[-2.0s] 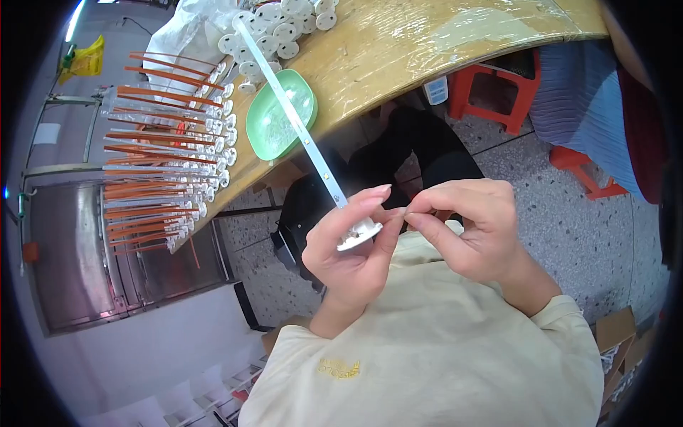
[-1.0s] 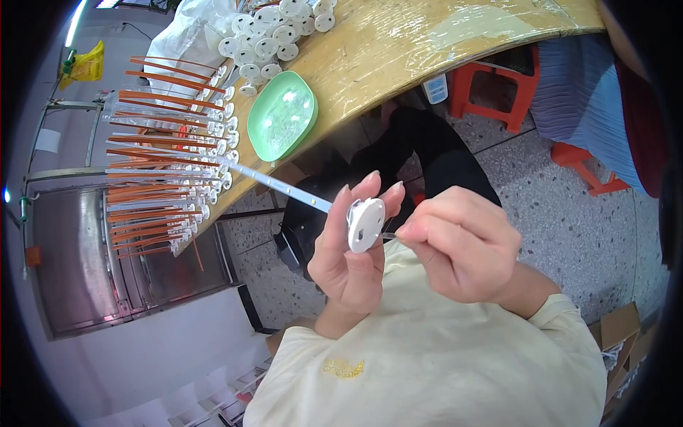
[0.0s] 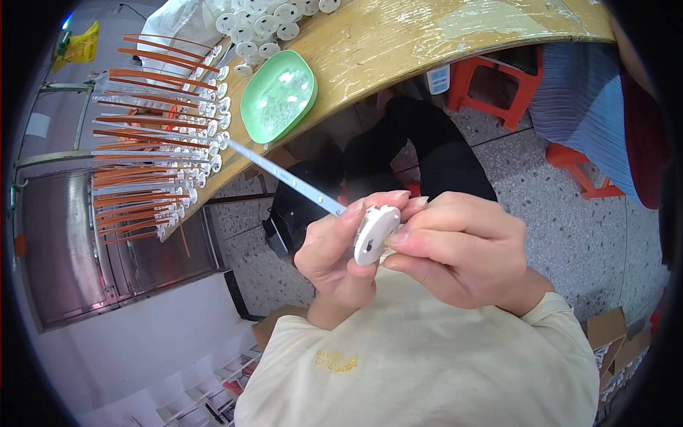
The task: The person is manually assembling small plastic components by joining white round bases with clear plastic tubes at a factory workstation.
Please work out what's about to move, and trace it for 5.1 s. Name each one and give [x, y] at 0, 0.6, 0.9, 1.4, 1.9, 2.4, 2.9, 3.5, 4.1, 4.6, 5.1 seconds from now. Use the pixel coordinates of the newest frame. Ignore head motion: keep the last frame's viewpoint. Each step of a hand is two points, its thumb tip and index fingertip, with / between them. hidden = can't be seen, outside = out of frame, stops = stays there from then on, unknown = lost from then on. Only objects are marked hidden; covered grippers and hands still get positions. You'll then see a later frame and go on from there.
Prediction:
LED strip with white round base: [304, 189] [292, 170] [292, 168] [289, 180] [278, 173] [297, 18] hidden hidden hidden hidden hidden
LED strip with white round base: hidden hidden hidden hidden hidden hidden hidden outside [337, 113] [303, 153] [300, 144]
left hand: [359, 279]/[356, 196] [359, 293]/[352, 216] [358, 290]/[352, 216] [361, 295]/[360, 227] [375, 275]/[379, 227] [372, 221]/[289, 151] [361, 218]/[330, 167] [386, 208]/[378, 189] [415, 246]/[411, 223] [368, 270]/[345, 260] [374, 267]/[349, 247]
right hand: [393, 248]/[400, 233] [400, 250]/[393, 238] [394, 249]/[389, 235] [397, 251]/[386, 244] [389, 241]/[396, 235] [379, 126]/[393, 84] outside outside [372, 194]/[377, 190] [312, 78]/[308, 72] [314, 73]/[316, 72]

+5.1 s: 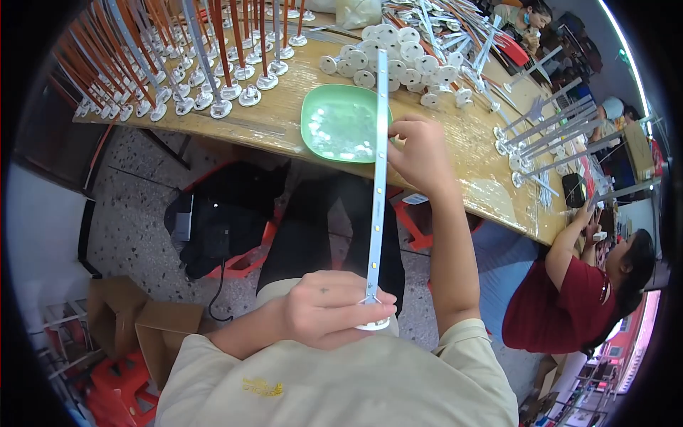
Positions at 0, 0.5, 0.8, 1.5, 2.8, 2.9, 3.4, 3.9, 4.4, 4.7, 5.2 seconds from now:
LED strip with white round base: [379, 197] [347, 200] [400, 265] [377, 266] [350, 278] [350, 278] [346, 266] [420, 212] [504, 102] hidden hidden
small clear plastic tab: hidden [435, 218] [424, 297] [413, 292] [412, 305] [412, 306] hidden hidden hidden hidden hidden
left hand: [377, 323]/[388, 304] [389, 314]/[415, 262] [415, 326]/[432, 264] [408, 324]/[417, 277] [397, 330]/[406, 281] [397, 329]/[406, 281] [399, 316]/[406, 270] [405, 319]/[427, 309] [381, 284]/[381, 209] [345, 261]/[338, 208] [352, 253]/[351, 216]
right hand: [388, 138]/[386, 137] [436, 224]/[440, 218] [422, 302]/[440, 297] [414, 304]/[431, 292] [405, 300]/[423, 296] [404, 300]/[423, 297] [409, 299]/[426, 298] [417, 314]/[442, 308] [465, 206]/[485, 198] [437, 76]/[445, 64] [521, 136]/[525, 137]

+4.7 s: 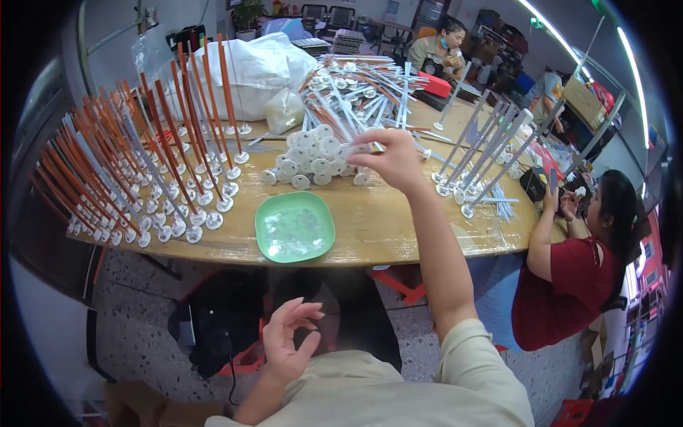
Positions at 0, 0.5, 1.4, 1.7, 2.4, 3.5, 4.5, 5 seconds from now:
LED strip with white round base: hidden [461, 137] [364, 249] [310, 276] [307, 286] [326, 287] [316, 331] [313, 324]
left hand: [318, 335]/[299, 297] [325, 327]/[314, 299] [384, 363]/[398, 351] [355, 370]/[362, 365] [339, 363]/[342, 351] [366, 353]/[361, 334] [368, 369]/[363, 326] [373, 364]/[362, 328]
right hand: [350, 160]/[355, 145] [448, 172]/[453, 169] [386, 333]/[387, 330] [332, 235]/[332, 229] [309, 233]/[307, 227] [377, 349]/[378, 346] [381, 348]/[392, 344] [375, 346]/[382, 340]

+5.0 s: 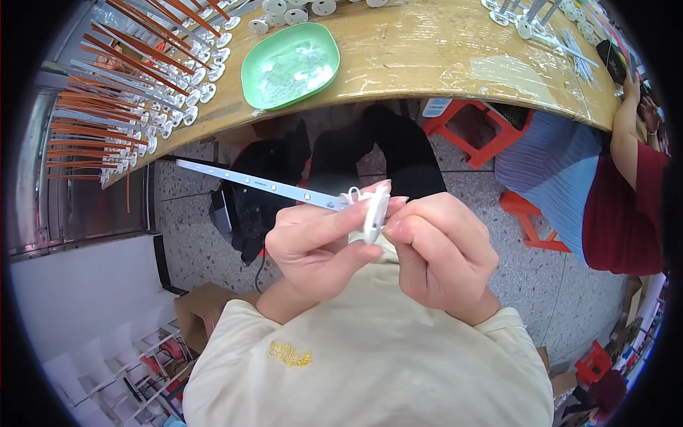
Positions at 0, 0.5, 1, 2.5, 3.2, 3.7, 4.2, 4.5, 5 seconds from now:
LED strip with white round base: [280, 189] [261, 150] [335, 33] hidden hidden hidden hidden hidden hidden
LED strip with white round base: hidden hidden hidden [419, 108] [344, 115] [300, 121] [340, 124] [350, 111] [332, 113]
small clear plastic tab: hidden hidden hidden hidden hidden hidden hidden [435, 193] [423, 200]
left hand: [381, 258]/[363, 194] [411, 256]/[403, 228] [396, 233]/[390, 170] [427, 262]/[458, 244] [372, 272]/[369, 263] [335, 237]/[339, 206] [371, 243]/[375, 218] [380, 221]/[390, 199] [408, 228]/[396, 168]
right hand: [393, 227]/[397, 219] [418, 238]/[422, 236] [390, 197]/[396, 188] [428, 159]/[429, 179] [301, 86]/[293, 81] [307, 51]/[304, 46] [432, 170]/[427, 161] [444, 195]/[445, 185] [427, 202]/[433, 186]

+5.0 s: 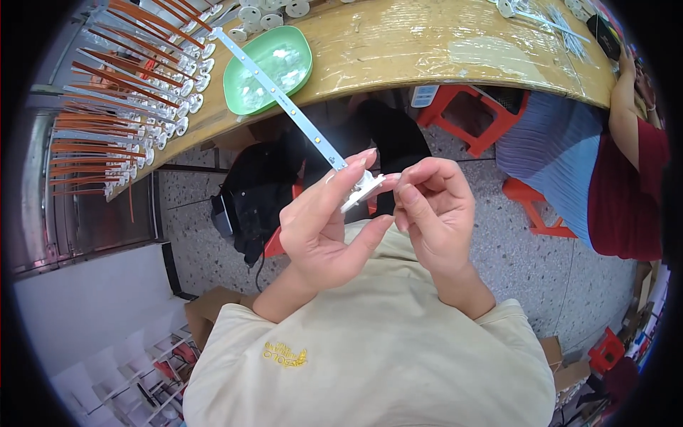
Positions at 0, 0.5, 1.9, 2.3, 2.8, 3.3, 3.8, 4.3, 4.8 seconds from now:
LED strip with white round base: [293, 112] [262, 121] [248, 135] [253, 187] [253, 179] [302, 124] [429, 120] outside outside
small clear plastic tab: [397, 189] [377, 189] [358, 198] [350, 202] [342, 211] hidden hidden hidden hidden
small gray device with screen: [223, 223] [223, 223] [223, 223] [223, 223] [223, 223] [223, 223] [223, 223] [223, 223] [225, 204]
left hand: [384, 218]/[360, 158] [372, 208]/[324, 136] [334, 205]/[331, 153] [350, 218]/[322, 170] [332, 244]/[321, 181] [369, 266]/[370, 238] [351, 211]/[304, 141] [222, 164]/[223, 166] [236, 201]/[219, 203]
right hand: [401, 190]/[406, 173] [386, 194]/[386, 185] [370, 198]/[382, 192] [360, 203]/[370, 191] [351, 211]/[357, 206] [360, 255]/[370, 222] [408, 118]/[427, 70] outside outside

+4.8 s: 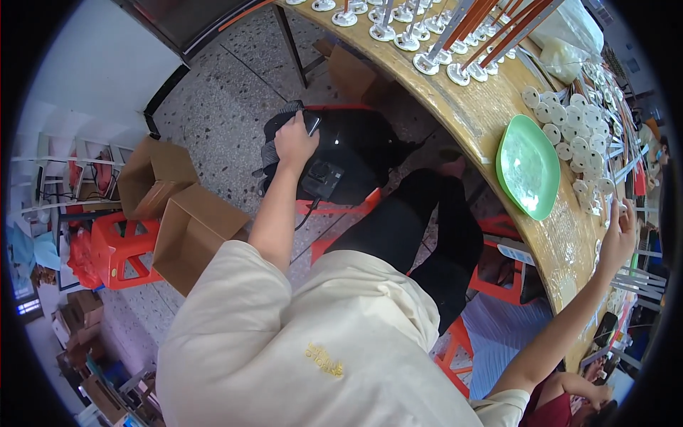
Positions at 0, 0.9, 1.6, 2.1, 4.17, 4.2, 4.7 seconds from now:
LED strip with white round base: [627, 203] [638, 212] [636, 221] [641, 238] [602, 293] stops
small gray device with screen: [308, 124] [310, 124] [311, 123] [322, 121] [308, 127] stops
left hand: [317, 132]/[301, 114] [317, 130]/[300, 112] [317, 130]/[301, 112] [325, 129]/[309, 109] [316, 131]/[294, 126] stops
right hand: [616, 203]/[622, 201] [632, 212]/[634, 210] [631, 219]/[632, 218] [636, 236]/[640, 234] [593, 292]/[592, 301] [593, 293]/[593, 302] [593, 291]/[598, 296]

